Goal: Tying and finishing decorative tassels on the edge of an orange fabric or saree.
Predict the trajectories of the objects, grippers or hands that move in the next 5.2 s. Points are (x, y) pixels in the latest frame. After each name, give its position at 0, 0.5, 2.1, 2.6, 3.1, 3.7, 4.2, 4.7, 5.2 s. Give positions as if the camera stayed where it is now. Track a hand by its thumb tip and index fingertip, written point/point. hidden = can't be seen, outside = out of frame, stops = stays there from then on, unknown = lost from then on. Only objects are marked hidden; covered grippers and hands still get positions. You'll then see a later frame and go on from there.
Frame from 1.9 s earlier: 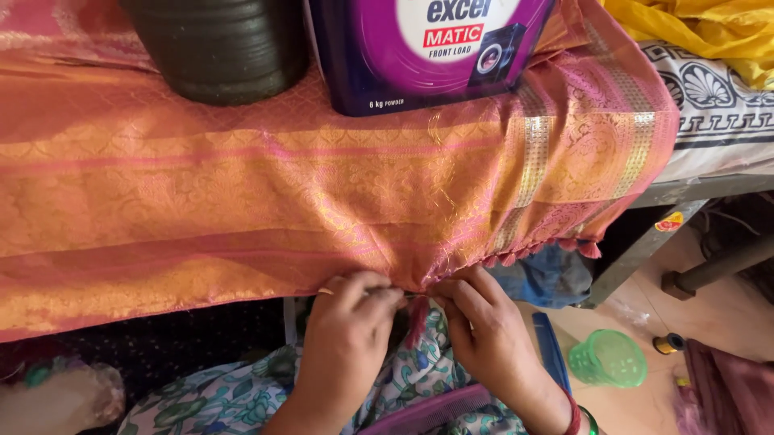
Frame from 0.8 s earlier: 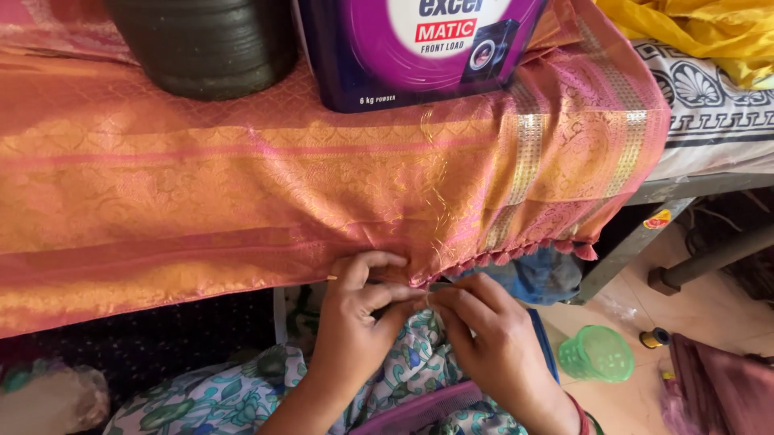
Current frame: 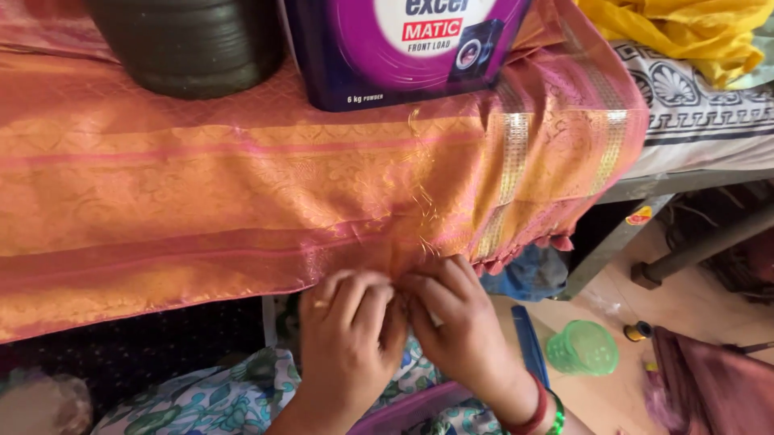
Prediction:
metal scissors with black handles: hidden hidden hidden hidden hidden (492, 368) (528, 346) (508, 312) (476, 293)
pink thread bundle with needle: (399, 336) (402, 342) (405, 296) (406, 293) (390, 308) (387, 314) (399, 294) (394, 312) (394, 310)
left hand: (395, 299)/(387, 293) (412, 312)/(410, 307) (395, 297)/(392, 300) (389, 296)/(389, 299) (380, 291)/(378, 293) (374, 294)/(375, 293) (402, 266)/(403, 262) (396, 286)/(404, 279) (394, 291)/(403, 300)
right hand: (410, 300)/(403, 279) (425, 318)/(421, 298) unknown

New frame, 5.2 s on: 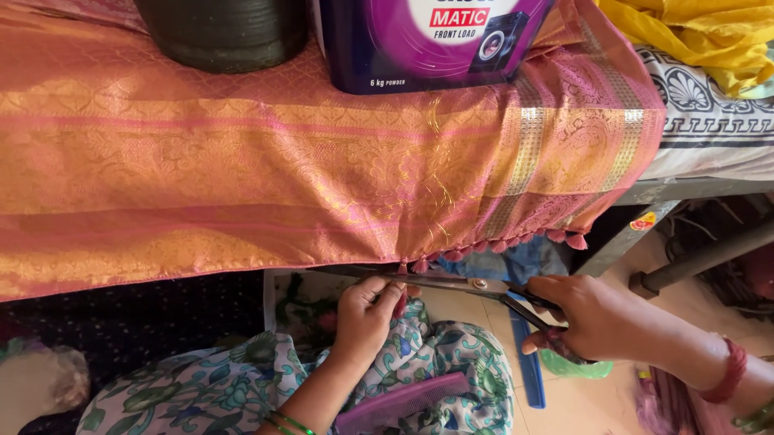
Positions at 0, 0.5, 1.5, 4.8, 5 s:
metal scissors with black handles: (486, 288) (476, 291) (446, 407) stops
pink thread bundle with needle: (400, 302) (395, 311) (341, 370) (450, 306) (447, 296)
left hand: (402, 283)/(410, 292) (398, 285)/(406, 284) (329, 387)/(340, 393) outside outside/(276, 425)
right hand: (518, 352)/(527, 300) (513, 347)/(517, 308) (392, 355)/(376, 347) (479, 289)/(478, 286) (479, 287)/(478, 285)

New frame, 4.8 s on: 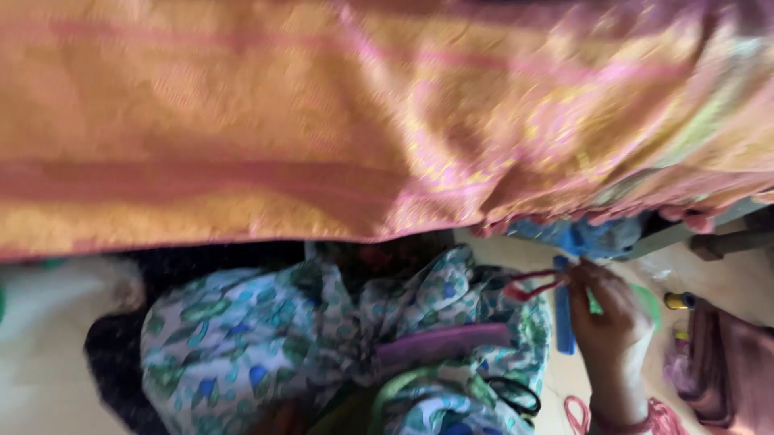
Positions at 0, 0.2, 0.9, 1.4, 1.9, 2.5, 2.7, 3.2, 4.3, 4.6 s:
pink thread bundle with needle: (532, 285) (529, 272) (486, 291) (457, 313) (549, 315) (530, 312) (494, 305) (512, 320) (486, 313) (488, 316)
left hand: outside/(294, 397) (311, 431)/(312, 370) (368, 331)/(375, 312) (403, 336)/(392, 334) (489, 274)/(497, 236) (476, 232)/(485, 238) (471, 226)/(499, 230) (494, 271)/(495, 260) (462, 294)/(472, 261) (468, 301)/(478, 272)
right hand: (576, 271)/(575, 268) (575, 267)/(575, 266) (497, 296)/(495, 287) (566, 271)/(558, 270) (584, 295)/(581, 288) (533, 308)/(543, 300) (501, 327)/(512, 317) (539, 328)/(548, 322) (518, 297)/(513, 292) (492, 299)/(487, 297)

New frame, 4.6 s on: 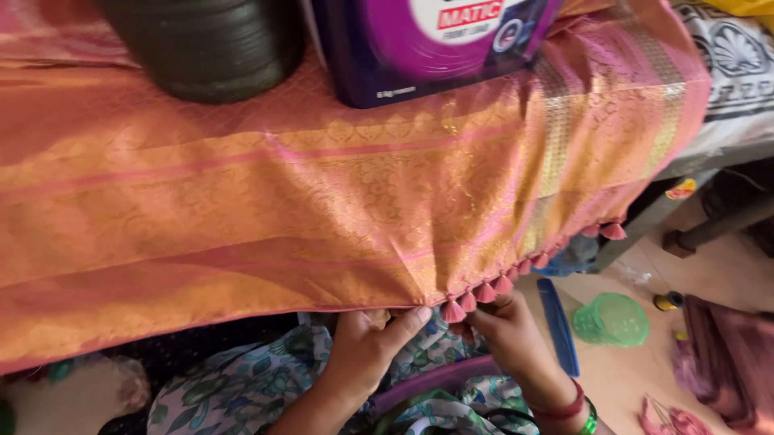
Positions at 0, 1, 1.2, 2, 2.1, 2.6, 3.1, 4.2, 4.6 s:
pink thread bundle with needle: (463, 329) (430, 332) (424, 327) (411, 332) (420, 321) (419, 312) (489, 248) (416, 301) (428, 312)
left hand: (424, 315)/(429, 288) (411, 306)/(427, 307) (411, 302)/(426, 311) (419, 284)/(434, 292) (419, 287)/(439, 287) (419, 279)/(440, 268) (415, 268)/(429, 262) (411, 293)/(420, 300) (416, 279)/(420, 272)
right hand: (464, 312)/(459, 311) (432, 317)/(428, 311) (427, 314)/(424, 302) (439, 308)/(435, 306) (460, 293)/(463, 291) (479, 255)/(482, 253) (628, 185)/(647, 193) (442, 269)/(420, 274) (437, 290)/(425, 291)

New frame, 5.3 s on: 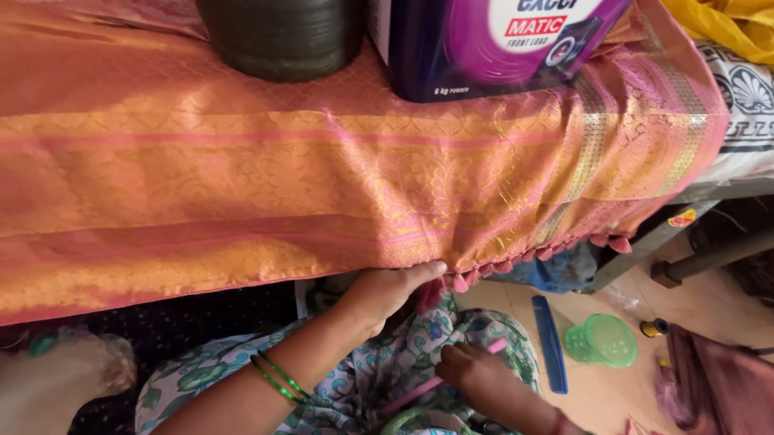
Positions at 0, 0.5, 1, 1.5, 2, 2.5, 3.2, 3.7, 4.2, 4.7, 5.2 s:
pink plastic comb: (440, 379) (469, 329) (488, 329) (426, 370) (412, 375) stops
pink thread bundle with needle: (429, 296) (429, 296) (426, 298) (431, 302) (437, 302) (429, 331) (425, 332) (420, 293) (420, 303) (424, 301) (428, 298)
left hand: (438, 266)/(444, 268) (442, 271)/(449, 276) (440, 271)/(443, 273) (430, 300)/(438, 305) (431, 299)/(436, 293) (431, 290)/(435, 283) (434, 292)/(439, 296) (416, 273)/(422, 274) (425, 289)/(432, 289) (433, 291)/(443, 290) (429, 275)/(436, 277)
right hand: (451, 385)/(439, 371) (502, 338)/(484, 313) (505, 328)/(485, 308) (446, 356)/(443, 334) (446, 290)/(431, 284) (500, 292)/(493, 293) (456, 337)/(452, 328) (637, 334)/(621, 342) (440, 344)/(412, 289) (439, 348)/(418, 290) (473, 379)/(469, 319)

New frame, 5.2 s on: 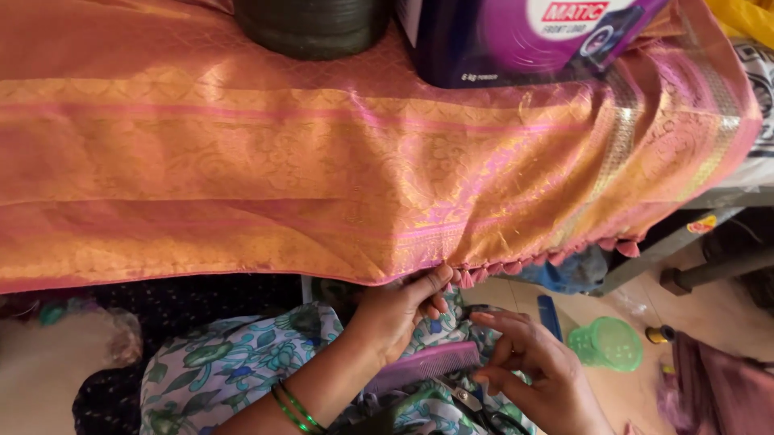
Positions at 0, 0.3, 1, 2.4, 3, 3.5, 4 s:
pink thread bundle with needle: (440, 294) (446, 303) (435, 300) (419, 285) (423, 295) (418, 277) (420, 269)
left hand: (443, 270)/(449, 273) (457, 284)/(459, 291) (441, 275)/(445, 280) (429, 279)/(427, 272) (436, 266)/(438, 274) (436, 276)/(434, 275) (429, 263)/(431, 263)
right hand: (481, 377)/(481, 317) (479, 358)/(477, 324) (448, 297)/(423, 278) (466, 296)/(444, 287) (444, 275)/(438, 258) (453, 286)/(416, 266) (451, 257)/(449, 244)

